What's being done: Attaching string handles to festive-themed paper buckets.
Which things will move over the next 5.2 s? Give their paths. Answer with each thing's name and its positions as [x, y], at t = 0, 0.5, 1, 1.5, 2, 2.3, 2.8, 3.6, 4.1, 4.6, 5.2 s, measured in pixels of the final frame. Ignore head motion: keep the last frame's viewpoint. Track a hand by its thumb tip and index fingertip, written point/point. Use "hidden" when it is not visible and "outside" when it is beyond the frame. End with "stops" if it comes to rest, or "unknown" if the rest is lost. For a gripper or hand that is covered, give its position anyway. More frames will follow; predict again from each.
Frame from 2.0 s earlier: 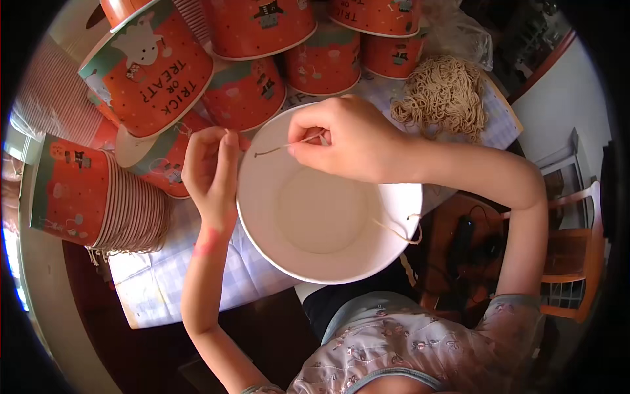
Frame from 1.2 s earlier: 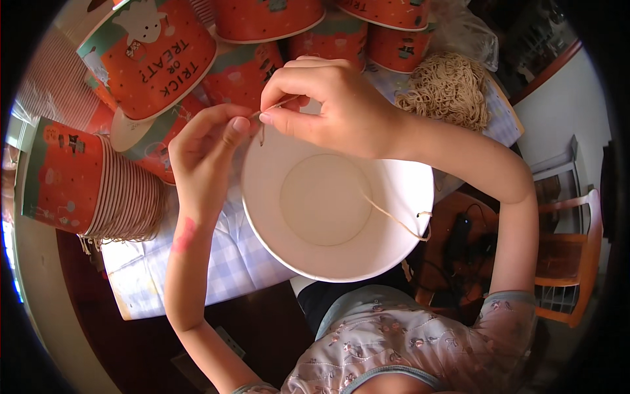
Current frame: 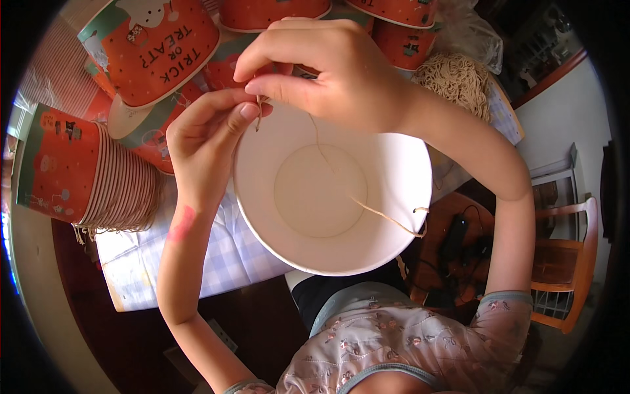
orange paper bucket with white interior: [330, 181] [328, 182] [326, 185] [325, 184] [326, 185] [324, 186] [324, 187] [320, 188] stops
beige twine string: [345, 189] [324, 197] [327, 195] [328, 200] [335, 191] [325, 200] [325, 195] [321, 196] [318, 194] [316, 195] [317, 189]
left hand: [251, 107]/[254, 96] [248, 116]/[210, 106] [250, 120]/[217, 110] [253, 128]/[221, 115] [247, 134]/[217, 128] [244, 126]/[207, 125] [251, 127]/[255, 114] [252, 111]/[252, 100] [249, 119]/[248, 107] [241, 125]/[239, 116] [234, 123]/[231, 113]
right hand: [263, 91]/[259, 79] [293, 79]/[290, 68] [277, 118]/[273, 108] [280, 128]/[276, 118] [267, 125]/[257, 114] [278, 126]/[267, 113] [275, 124]/[281, 114] [279, 125]/[285, 116] [265, 130]/[267, 126] [262, 130]/[267, 146] [271, 129]/[272, 123]

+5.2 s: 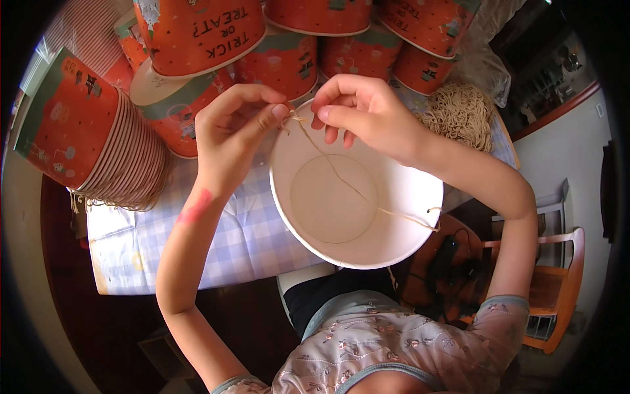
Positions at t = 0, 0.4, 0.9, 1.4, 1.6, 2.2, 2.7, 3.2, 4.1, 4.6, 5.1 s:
beige twine string: [349, 185] [361, 188] [377, 208] [370, 188] [365, 194] [360, 191] stops
left hand: [280, 110]/[278, 100] [287, 112]/[285, 102] [286, 110]/[285, 104] [288, 118]/[286, 108] [286, 115]/[284, 105] [286, 107]/[287, 100] [264, 104]/[265, 93] [283, 120]/[290, 110] [285, 111]/[286, 115] [279, 118]/[279, 121] [274, 128]/[274, 129]
right hand: [316, 123]/[313, 118] [311, 126]/[312, 120] [316, 146]/[307, 152] [311, 117]/[297, 117] [302, 124]/[296, 122] [299, 127]/[299, 122] [303, 117]/[307, 122] [308, 116]/[311, 121] [306, 133]/[314, 129] [300, 131]/[299, 118] [305, 125]/[307, 116]

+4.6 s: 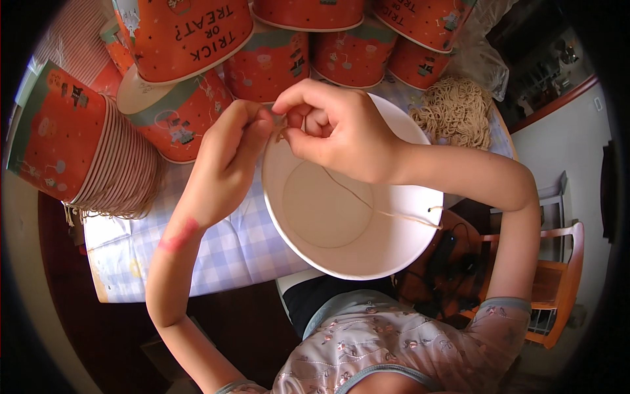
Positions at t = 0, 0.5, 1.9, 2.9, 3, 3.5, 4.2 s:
orange paper bucket with white interior: [348, 189] [350, 189] [364, 199] [356, 197] [351, 197] [348, 195] [337, 191]
beige twine string: [353, 195] [352, 196] [400, 210] [365, 215] [379, 219] [360, 207] [392, 205]
left hand: [267, 122]/[267, 125] [262, 133]/[263, 134] [281, 182]/[288, 169] [245, 172]/[245, 166] [238, 169]/[241, 165] [235, 181]/[228, 184] [218, 166]/[219, 176]
right hand: [291, 134]/[289, 122] [296, 128]/[296, 119] [313, 178]/[326, 180] [330, 169]/[318, 155] [335, 171]/[321, 157] [305, 156]/[316, 152] [286, 177]/[288, 168]

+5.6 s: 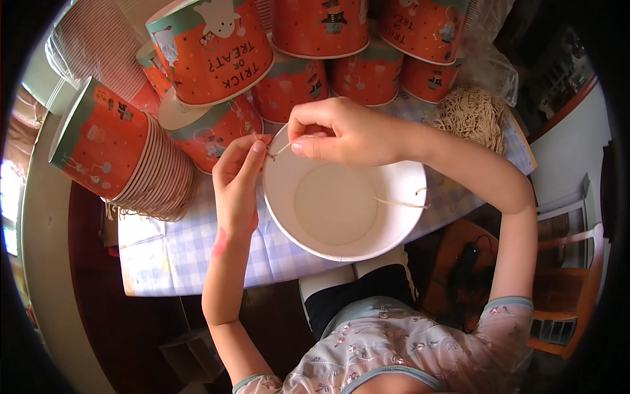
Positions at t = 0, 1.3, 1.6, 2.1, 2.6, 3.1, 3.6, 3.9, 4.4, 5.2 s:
beige twine string: [377, 199] [351, 153] [334, 210] [345, 205] [365, 206] [366, 205] [335, 197] [335, 197] [278, 170] [282, 156]
left hand: [258, 144]/[267, 137] [264, 159]/[242, 152] [262, 167]/[234, 164] [265, 167]/[235, 165] [268, 165]/[241, 164] [267, 162]/[237, 163] [265, 166]/[235, 165] [264, 170]/[233, 169] [259, 172]/[239, 165] [267, 165]/[267, 151]
right hand: [301, 154]/[307, 151] [272, 92]/[268, 75] [291, 168]/[284, 163] [278, 168]/[274, 164] [301, 167]/[296, 163] [303, 171]/[287, 171] [294, 167]/[295, 162] [283, 173]/[285, 175] [288, 173]/[290, 169] [288, 156]/[290, 152]

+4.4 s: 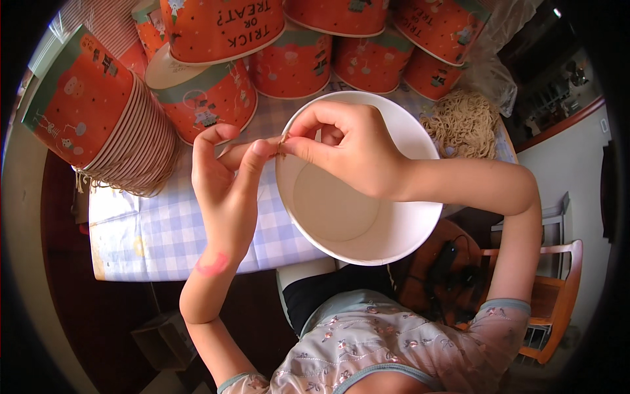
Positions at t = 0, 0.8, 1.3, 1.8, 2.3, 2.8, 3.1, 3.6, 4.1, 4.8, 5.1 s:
orange paper bucket with white interior: [354, 183] [361, 177] [364, 175] [368, 175] [368, 173] [364, 173] [361, 171] [355, 164] [353, 167] [361, 171] [363, 172]
beige twine string: [282, 144] [289, 130] [293, 125] [299, 122] [297, 124] [294, 122] [290, 121] [357, 164] [352, 165] [357, 158] [360, 160]
left hand: [262, 143]/[238, 134] [270, 138]/[271, 121] [282, 131]/[284, 128] [287, 126]/[281, 120] [282, 143]/[275, 135] [288, 132]/[291, 118] [284, 132]/[283, 126] [273, 140]/[273, 138] [269, 157]/[269, 158] [275, 191]/[275, 191] [275, 196]/[274, 196]
right hand: [293, 150]/[295, 145] [297, 129]/[298, 126] [300, 124]/[296, 121] [306, 125]/[304, 120] [304, 130]/[303, 121] [300, 128]/[297, 124] [299, 130]/[298, 119] [283, 128]/[280, 124] [280, 127]/[280, 123] [301, 129]/[290, 134] [301, 133]/[296, 136]

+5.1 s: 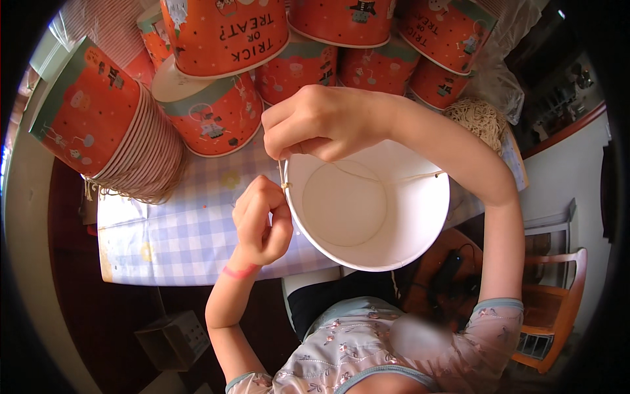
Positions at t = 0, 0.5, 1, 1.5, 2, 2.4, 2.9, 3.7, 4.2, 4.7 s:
orange paper bucket with white interior: [363, 188] [364, 187] [369, 182] [371, 178] [374, 177] [375, 172] [378, 167] [239, 274] hidden hidden
beige twine string: [361, 176] [368, 175] [352, 209] [367, 192] [369, 190] [372, 189] [372, 173] hidden [125, 390] [76, 87]
left hand: [278, 208]/[278, 209] [274, 213]/[277, 213] [226, 197]/[231, 196] [282, 192]/[283, 185] [280, 196]/[289, 186] [289, 211]/[285, 200] [251, 277]/[240, 267] [181, 278]/[214, 262] unknown
right hand: [304, 148]/[298, 152] [294, 152]/[292, 153] [361, 170]/[362, 144] [371, 250]/[359, 234] [373, 253]/[359, 237] [377, 258]/[363, 226] [376, 189]/[376, 180] unknown

